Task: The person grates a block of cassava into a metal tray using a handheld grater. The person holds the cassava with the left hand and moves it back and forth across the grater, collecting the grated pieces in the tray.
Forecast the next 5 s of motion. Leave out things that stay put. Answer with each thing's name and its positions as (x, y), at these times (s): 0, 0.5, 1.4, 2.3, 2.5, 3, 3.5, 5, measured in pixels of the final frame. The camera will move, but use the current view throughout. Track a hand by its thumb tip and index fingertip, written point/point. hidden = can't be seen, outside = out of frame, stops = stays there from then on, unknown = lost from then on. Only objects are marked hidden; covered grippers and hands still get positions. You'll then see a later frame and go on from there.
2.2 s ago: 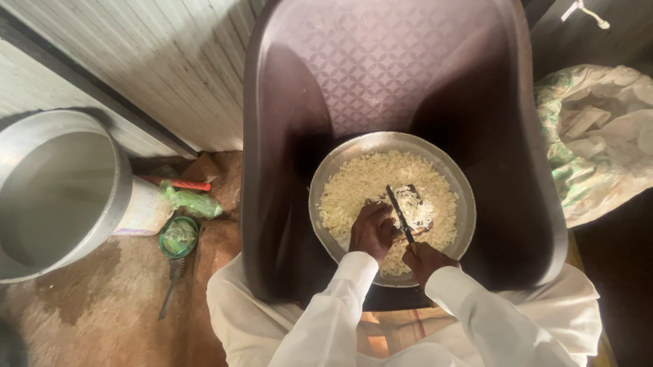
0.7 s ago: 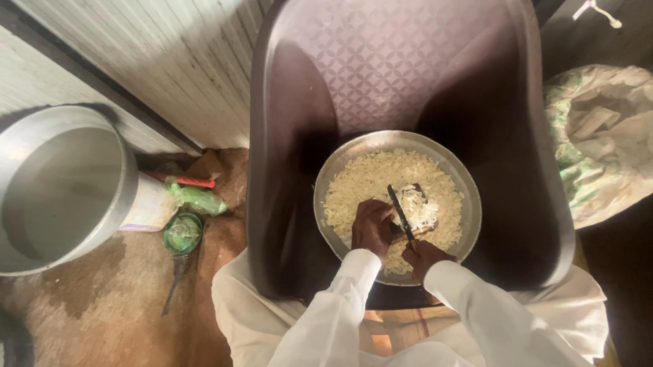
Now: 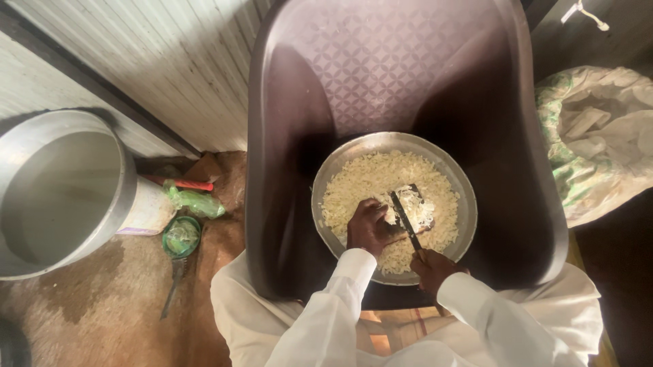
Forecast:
right hand: (411, 262)/(413, 264) (396, 252)/(402, 257) (403, 259)/(406, 261) (415, 261)/(416, 265) (406, 256)/(408, 259) (397, 252)/(400, 260) (411, 261)/(414, 263) (399, 261)/(405, 267)

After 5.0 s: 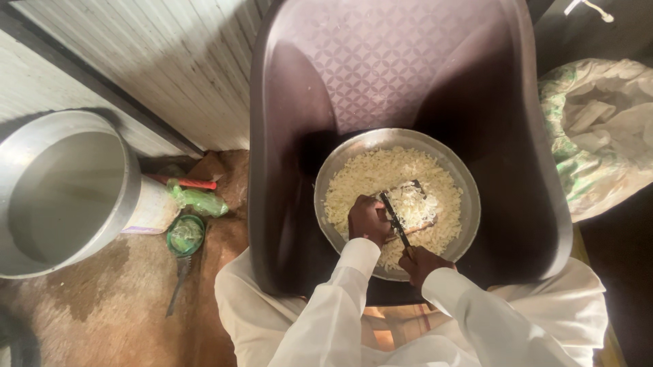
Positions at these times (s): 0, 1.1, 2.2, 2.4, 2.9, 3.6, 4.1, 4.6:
dark-bladed kitchen knife: (397, 224) (398, 227) (476, 248) (464, 243) (424, 217) (416, 224) (412, 218) (408, 225)
left hand: (380, 212)/(381, 206) (386, 217)/(383, 206) (442, 197)/(443, 192) (432, 192)/(433, 187) (410, 211)/(406, 188) (396, 208)/(402, 194) (393, 207)/(399, 197) (394, 205)/(396, 199)
right hand: (400, 259)/(405, 264) (400, 260)/(411, 257) (476, 285)/(473, 287) (466, 280)/(461, 284) (420, 250)/(420, 255) (418, 260)/(427, 259) (412, 251)/(414, 253) (410, 260)/(419, 257)

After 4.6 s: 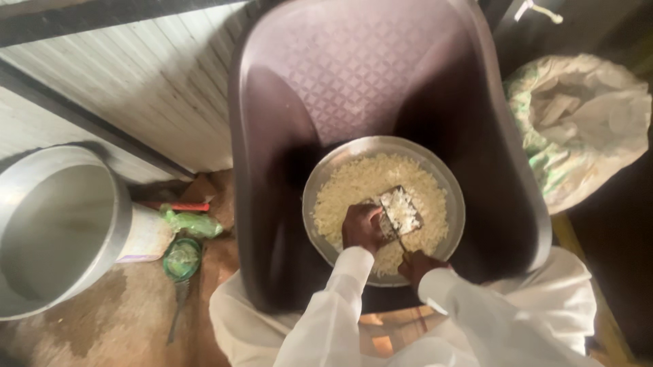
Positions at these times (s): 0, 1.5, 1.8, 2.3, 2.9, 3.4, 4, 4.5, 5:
left hand: (377, 213)/(379, 207) (369, 214)/(372, 209) (367, 214)/(368, 212) (363, 217)/(366, 213) (365, 218)/(366, 217) (365, 218)/(366, 216) (367, 218)/(370, 214) (382, 212)/(382, 199) (379, 206)/(384, 199)
right hand: (398, 265)/(408, 261) (405, 275)/(400, 258) (396, 261)/(402, 261) (396, 266)/(409, 261) (393, 264)/(404, 267) (390, 262)/(396, 264) (405, 262)/(410, 265) (400, 252)/(406, 259) (410, 265)/(419, 273)

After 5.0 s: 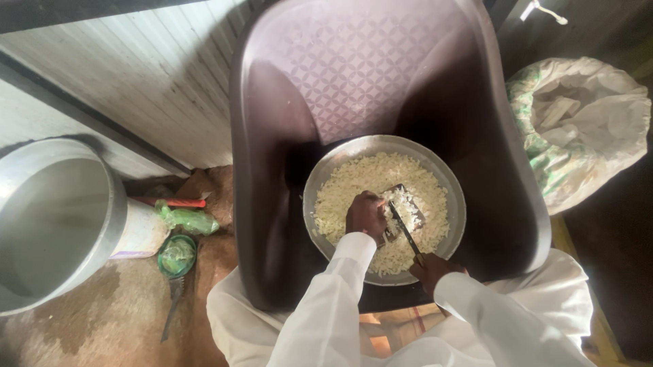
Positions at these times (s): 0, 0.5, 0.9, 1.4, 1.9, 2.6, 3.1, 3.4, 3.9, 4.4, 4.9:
dark-bladed kitchen knife: (406, 233) (398, 225) (396, 231) (395, 225) (393, 225) (401, 234) (450, 228) (462, 234) (471, 251) stops
left hand: (379, 208)/(384, 201) (378, 207)/(380, 206) (377, 213)/(377, 212) (375, 217)/(374, 209) (376, 215)/(374, 208) (373, 208)/(373, 206) (434, 217)/(438, 194) (424, 201)/(425, 191) (381, 177)/(379, 174) (445, 257)/(448, 235) (408, 260)/(415, 259)
right hand: (409, 268)/(418, 275) (398, 255)/(400, 259) (398, 262)/(405, 257) (397, 258)/(400, 264) (395, 257)/(398, 261) (407, 265)/(413, 273) (455, 270)/(453, 272) (465, 275)/(465, 277) (471, 286)/(466, 288) (473, 289)/(469, 293) (470, 292)/(466, 295)

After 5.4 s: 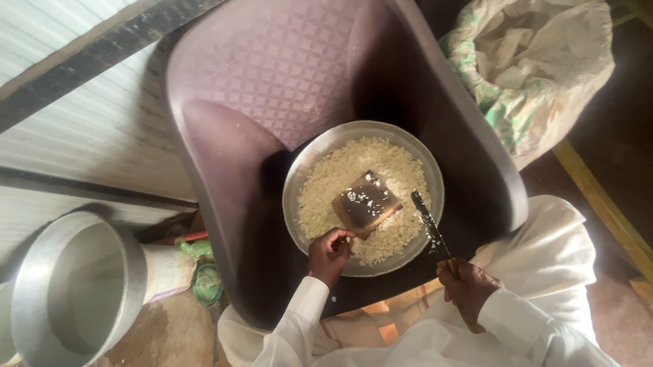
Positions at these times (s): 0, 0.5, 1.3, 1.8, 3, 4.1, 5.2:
dark-bladed kitchen knife: (432, 227) (428, 230) (427, 232) (425, 234) (373, 229) (439, 207) (437, 208)
left hand: (348, 244)/(354, 238) (338, 232)/(340, 224) (325, 225)/(325, 223) (310, 212)/(312, 208) (323, 206)/(318, 195) (397, 155)/(399, 168) (392, 156)/(398, 149)
right hand: (440, 272)/(441, 274) (435, 274)/(436, 275) (435, 277)/(437, 277) (433, 275)/(433, 275) (386, 242)/(391, 250) (442, 243)/(444, 255) (441, 241)/(443, 257)

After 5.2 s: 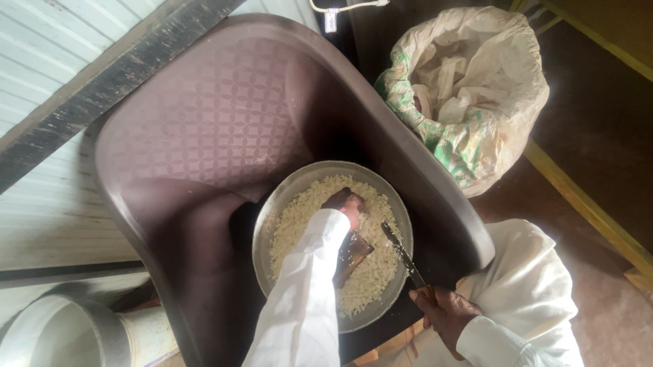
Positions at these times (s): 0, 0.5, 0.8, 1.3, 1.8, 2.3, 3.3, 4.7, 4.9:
dark-bladed kitchen knife: (405, 258) (403, 258) (401, 258) (399, 258) (395, 266) (345, 296) (385, 232) (385, 263) (392, 264)
left hand: (354, 208)/(358, 199) (320, 199)/(324, 191) (306, 197)/(314, 197) (294, 206)/(298, 199) (283, 215)/(285, 215) (280, 238)/(283, 222) (336, 348)/(320, 342) (291, 358)/(283, 345) outside
right hand: (413, 296)/(421, 309) (411, 296)/(421, 310) (408, 295)/(419, 312) (409, 298)/(414, 304) (405, 305)/(412, 314) (361, 323)/(368, 319) (403, 271)/(414, 249) (397, 310)/(406, 294) (402, 310)/(407, 303)

